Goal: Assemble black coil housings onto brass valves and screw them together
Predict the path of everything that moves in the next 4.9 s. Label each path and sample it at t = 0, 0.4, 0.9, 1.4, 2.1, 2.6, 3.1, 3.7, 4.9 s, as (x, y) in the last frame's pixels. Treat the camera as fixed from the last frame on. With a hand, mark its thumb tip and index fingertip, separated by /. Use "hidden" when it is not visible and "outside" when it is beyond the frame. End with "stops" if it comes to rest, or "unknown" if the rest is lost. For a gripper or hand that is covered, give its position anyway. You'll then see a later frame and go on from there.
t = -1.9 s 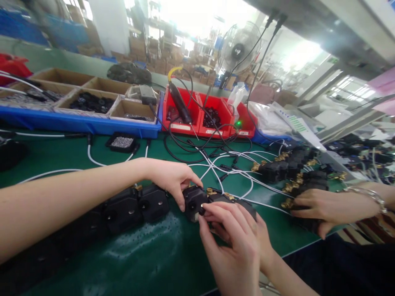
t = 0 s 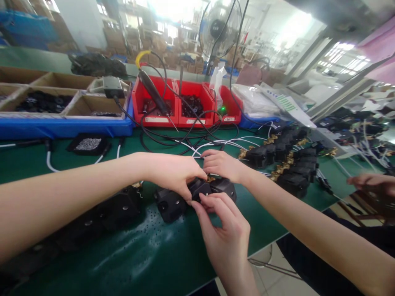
small black cap: hidden hidden hidden (248, 259) (238, 216) (235, 197) hidden hidden (234, 199)
left hand: (189, 201)/(195, 192) (186, 198)/(201, 185) (218, 213)/(211, 261) (263, 221)/(241, 264) (213, 197)/(223, 185) (219, 193)/(222, 189) stops
right hand: (199, 202)/(198, 202) (197, 205)/(198, 195) (177, 287)/(185, 262) (251, 259)/(251, 269) (241, 218)/(235, 218) (238, 201)/(236, 195) (237, 202)/(236, 200) (236, 200)/(238, 201) (232, 199)/(238, 208)

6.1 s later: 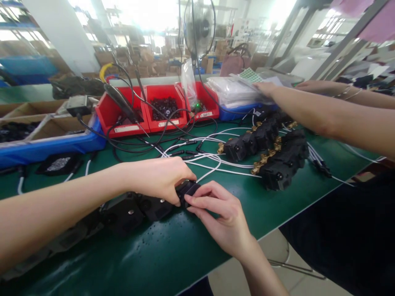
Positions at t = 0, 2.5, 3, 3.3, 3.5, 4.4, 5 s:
black coil housing on brass valve: hidden outside outside outside outside (4, 272) (50, 252)
black coil housing on brass valve: hidden (28, 258) (28, 258) (28, 258) (28, 258) (75, 238) hidden

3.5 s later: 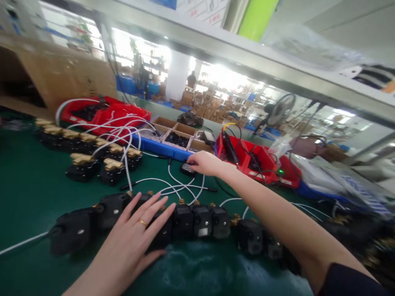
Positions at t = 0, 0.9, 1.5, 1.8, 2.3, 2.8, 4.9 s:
black coil housing on brass valve: (73, 232) (73, 232) (73, 232) (73, 232) (81, 232) (94, 237) (96, 241)
black coil housing on brass valve: (112, 210) (112, 210) (112, 210) (112, 210) (115, 215) (128, 220) (127, 224)
black coil housing on brass valve: (162, 230) (168, 229) (173, 228) (175, 231) hidden hidden (179, 234)
black coil housing on brass valve: (183, 221) (193, 223) (195, 224) (196, 229) hidden hidden (200, 231)
black coil housing on brass valve: (202, 221) (216, 226) hidden hidden hidden hidden hidden
left hand: (160, 238)/(177, 206) (186, 228)/(197, 207) (167, 235)/(183, 213) (170, 246)/(176, 210) (93, 236)/(98, 200) (99, 238)/(108, 216) unknown
right hand: (188, 171)/(189, 166) (223, 244)/(213, 208) (195, 238)/(187, 214) (195, 247)/(183, 204) (125, 233)/(118, 191) (136, 234)/(131, 211) (186, 169)/(190, 171)

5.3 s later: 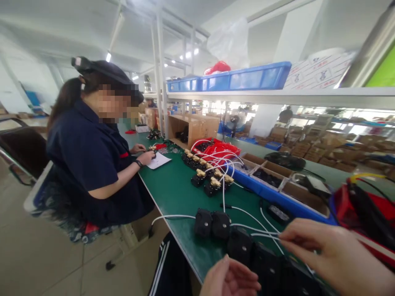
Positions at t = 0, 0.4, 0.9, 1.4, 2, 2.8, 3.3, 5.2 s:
handful of small screws: hidden hidden outside (187, 271) (175, 233) (187, 212) (187, 213) (189, 259)
left hand: (231, 253)/(248, 273) (214, 262)/(224, 270) (191, 252)/(202, 257) (187, 240)/(193, 241) (172, 214)/(178, 209) (184, 196)/(191, 194) (186, 197)/(192, 195) (192, 234)/(193, 232)
right hand: (278, 244)/(280, 251) outside outside (194, 274)/(187, 281) (206, 225)/(202, 227) (201, 215)/(197, 216) (204, 215)/(201, 220) (209, 249)/(201, 251)

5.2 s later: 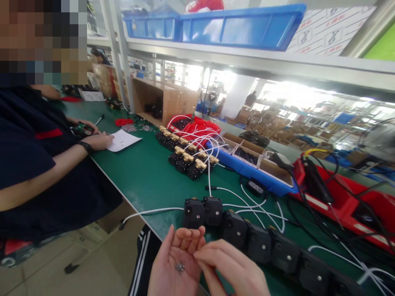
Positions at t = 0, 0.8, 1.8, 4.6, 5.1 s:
right hand: (208, 255)/(199, 260) (216, 208)/(211, 211) (215, 202)/(218, 204) unknown

